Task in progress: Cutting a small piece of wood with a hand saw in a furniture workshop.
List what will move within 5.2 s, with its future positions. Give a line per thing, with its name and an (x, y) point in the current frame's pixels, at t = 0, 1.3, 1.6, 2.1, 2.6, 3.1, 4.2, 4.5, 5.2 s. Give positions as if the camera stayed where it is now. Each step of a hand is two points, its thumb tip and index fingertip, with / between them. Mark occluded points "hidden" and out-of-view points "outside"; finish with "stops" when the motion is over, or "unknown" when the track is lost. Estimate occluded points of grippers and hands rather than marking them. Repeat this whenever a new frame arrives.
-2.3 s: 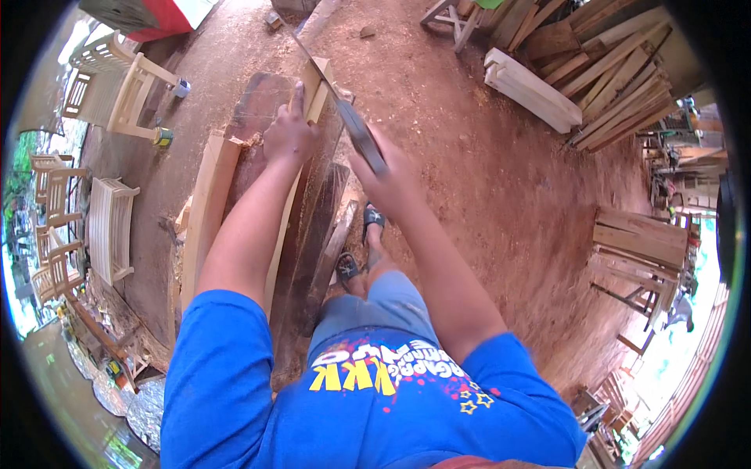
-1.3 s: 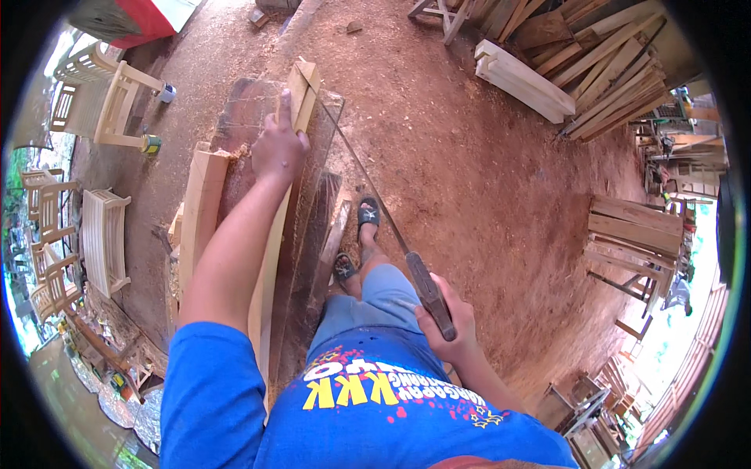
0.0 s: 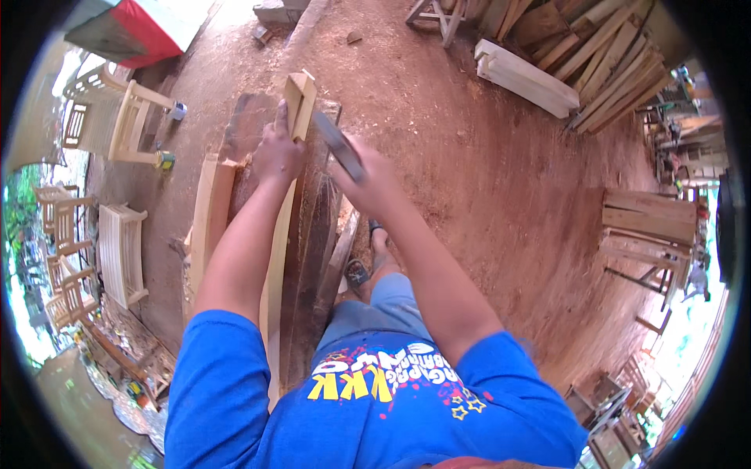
hand saw with dark handle: (323, 123) (320, 94) (326, 129) (309, 79) (400, 225) (301, 78) (347, 54) (336, 59) (309, 73)
long pale wooden plank: (279, 240) (286, 239) (278, 243) (288, 241) (282, 244) (285, 241) (283, 327) (319, 273) (311, 94)
left hand: (298, 137)/(284, 100) (304, 140)/(286, 103) (296, 137)/(279, 101) (297, 141)/(278, 102) (298, 140)/(284, 101) (302, 137)/(287, 99) (337, 109)/(320, 78) (333, 105)/(319, 84) (313, 134)/(303, 95)
right hand: (335, 166)/(343, 146) (328, 137)/(334, 123) (339, 179)/(348, 155) (313, 130)/(319, 124) (427, 306)/(437, 267) (307, 121)/(320, 112) (367, 86)/(364, 76) (369, 66)/(369, 63) (327, 105)/(335, 102)

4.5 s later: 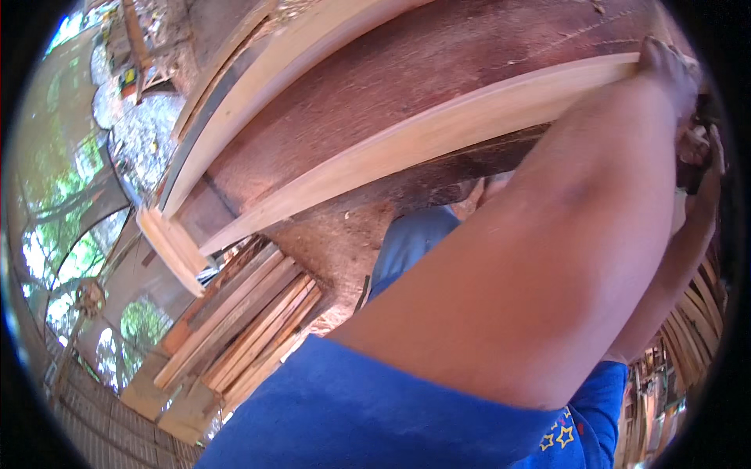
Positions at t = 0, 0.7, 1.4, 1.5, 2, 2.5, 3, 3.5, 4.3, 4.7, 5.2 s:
hand saw with dark handle: hidden hidden hidden hidden (651, 208) (690, 145) hidden (634, 240) (668, 170) (692, 108) (649, 219)
long pale wooden plank: (452, 127) (680, 68) (256, 238) (235, 265) (669, 57) (662, 43) (677, 65) (674, 55) (270, 224) (390, 132) hidden
left hand: (661, 80)/(672, 58) (647, 78)/(673, 53) (642, 75)/(662, 50) (640, 64)/(663, 37) (632, 62)/(654, 35) (631, 58)/(651, 24) (643, 72)/(668, 45) (638, 63)/(659, 36) (634, 57)/(655, 30) (639, 66)/(662, 44) (634, 53)/(659, 34)
right hand: (709, 132)/(704, 120) (700, 122)/(694, 118) (697, 120)/(688, 127) (696, 111)/(687, 120) (595, 288)/(620, 262) (651, 212)/(652, 201) (698, 112)/(692, 119) (563, 332)/(584, 310) (625, 244)/(639, 226) (672, 164)/(669, 156) (582, 313)/(609, 290)

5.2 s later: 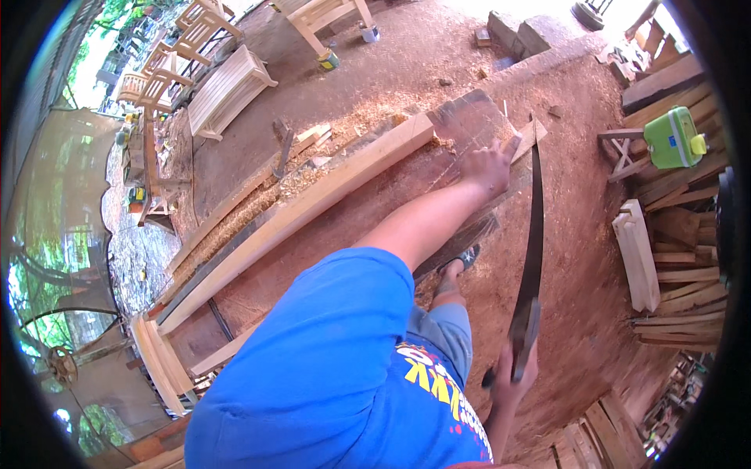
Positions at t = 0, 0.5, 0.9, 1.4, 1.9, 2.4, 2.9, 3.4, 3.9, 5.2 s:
hand saw with dark handle: (533, 264) (541, 122) (532, 297) (543, 149) (533, 195) (519, 281) (541, 120) (527, 253) (532, 225) (542, 137)
long pale wooden plank: (527, 140) (522, 146) (531, 149) (516, 154) (409, 236) (412, 223) (414, 231) (411, 237) (406, 239) (518, 158)
right hand: (506, 350)/(525, 328) (535, 164)/(536, 166) (499, 378)/(517, 356) (530, 185)/(533, 181) (518, 234)/(532, 217) (491, 353)/(520, 329) (523, 150)/(524, 156) (507, 304)/(531, 281) (510, 285)/(532, 263) (531, 172)/(535, 166)

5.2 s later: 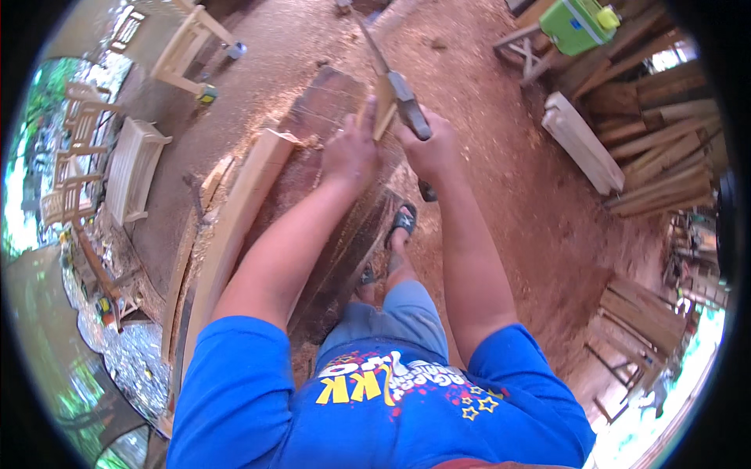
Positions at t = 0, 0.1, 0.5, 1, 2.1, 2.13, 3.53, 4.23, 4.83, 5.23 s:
hand saw with dark handle: (393, 82) (381, 81) (383, 74) (396, 77) (402, 83) (404, 81) (413, 160) (429, 223) (398, 86) (446, 244)
long pale wooden plank: (383, 115) (373, 110) (303, 243) (296, 283) (279, 288) (278, 290) (321, 239) (379, 121) (247, 359) (384, 105)
left hand: (372, 142)/(369, 97) (365, 144)/(358, 98) (306, 270)/(281, 241) (293, 323)/(269, 313) (302, 267)/(291, 246) (312, 252)/(301, 229) (364, 158)/(363, 108) (371, 152)/(365, 102) (377, 155)/(377, 103) (370, 156)/(369, 105)
right hand: (396, 127)/(400, 117) (385, 126)/(392, 120) (395, 126)/(399, 120) (411, 133)/(417, 134) (406, 139)/(409, 127) (409, 140)/(412, 129) (415, 225)/(422, 203) (434, 285)/(445, 262) (414, 134)/(422, 127) (458, 324)/(466, 301)

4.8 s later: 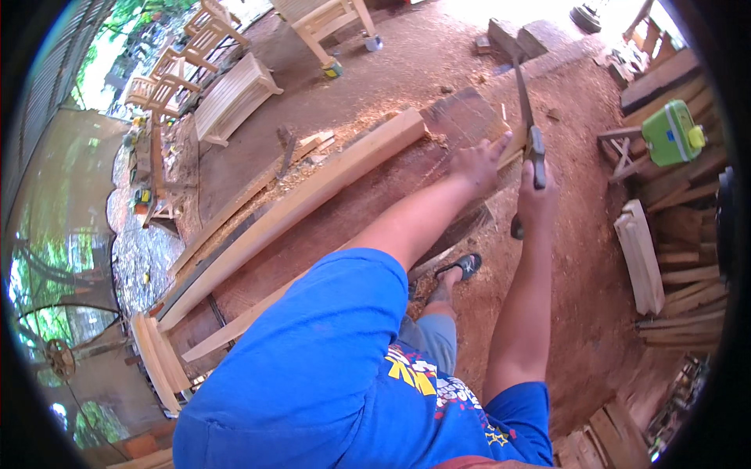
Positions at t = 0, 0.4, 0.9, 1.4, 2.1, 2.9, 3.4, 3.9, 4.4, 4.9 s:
hand saw with dark handle: (530, 127) (519, 270) (525, 166) (534, 145) (512, 286) (518, 287) (522, 128) (508, 283) (528, 127) (515, 246)
long pale wooden plank: (282, 295) (512, 138) (508, 140) (519, 146) (515, 137) (519, 139) (504, 142) (504, 139) (409, 225) (404, 229)
right hand: (529, 169)/(535, 169) (501, 344)/(514, 330) (522, 218)/(525, 214) (526, 193)/(527, 193) (486, 356)/(503, 340) (489, 359)/(503, 343) (520, 161)/(520, 166) (484, 343)/(506, 324) (520, 171)/(524, 174) (498, 288)/(520, 268)

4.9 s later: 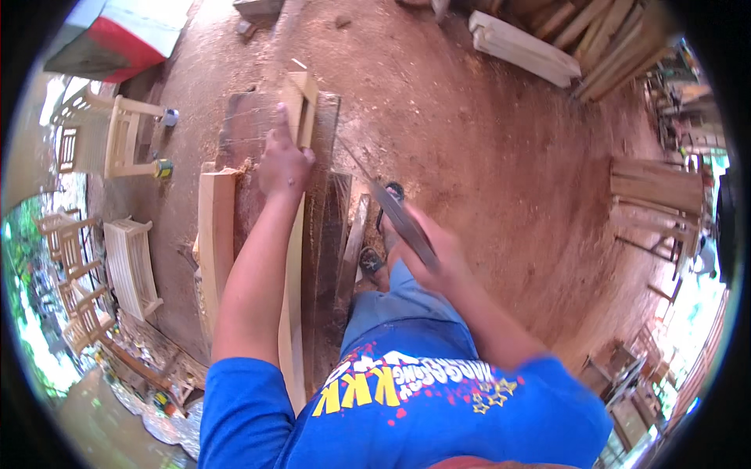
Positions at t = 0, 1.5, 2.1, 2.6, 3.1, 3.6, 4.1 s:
hand saw with dark handle: (375, 188) (380, 176) (408, 206) (288, 77) (324, 93) stops
long pale wooden plank: (293, 258) (298, 106) (293, 99) (294, 107) (277, 236) (266, 214) (276, 246)
left hand: (300, 153)/(277, 107) (301, 151)/(278, 108) (297, 146)/(281, 107) (310, 139)/(280, 103) (317, 158)/(286, 128) (318, 169)/(290, 140) (323, 157)/(291, 130)
right hand: (396, 238)/(398, 202) (413, 237)/(409, 204) (458, 288)/(455, 255) (312, 115)/(322, 109) (417, 136)/(414, 134) (369, 143)/(372, 148) (397, 127)/(399, 130)

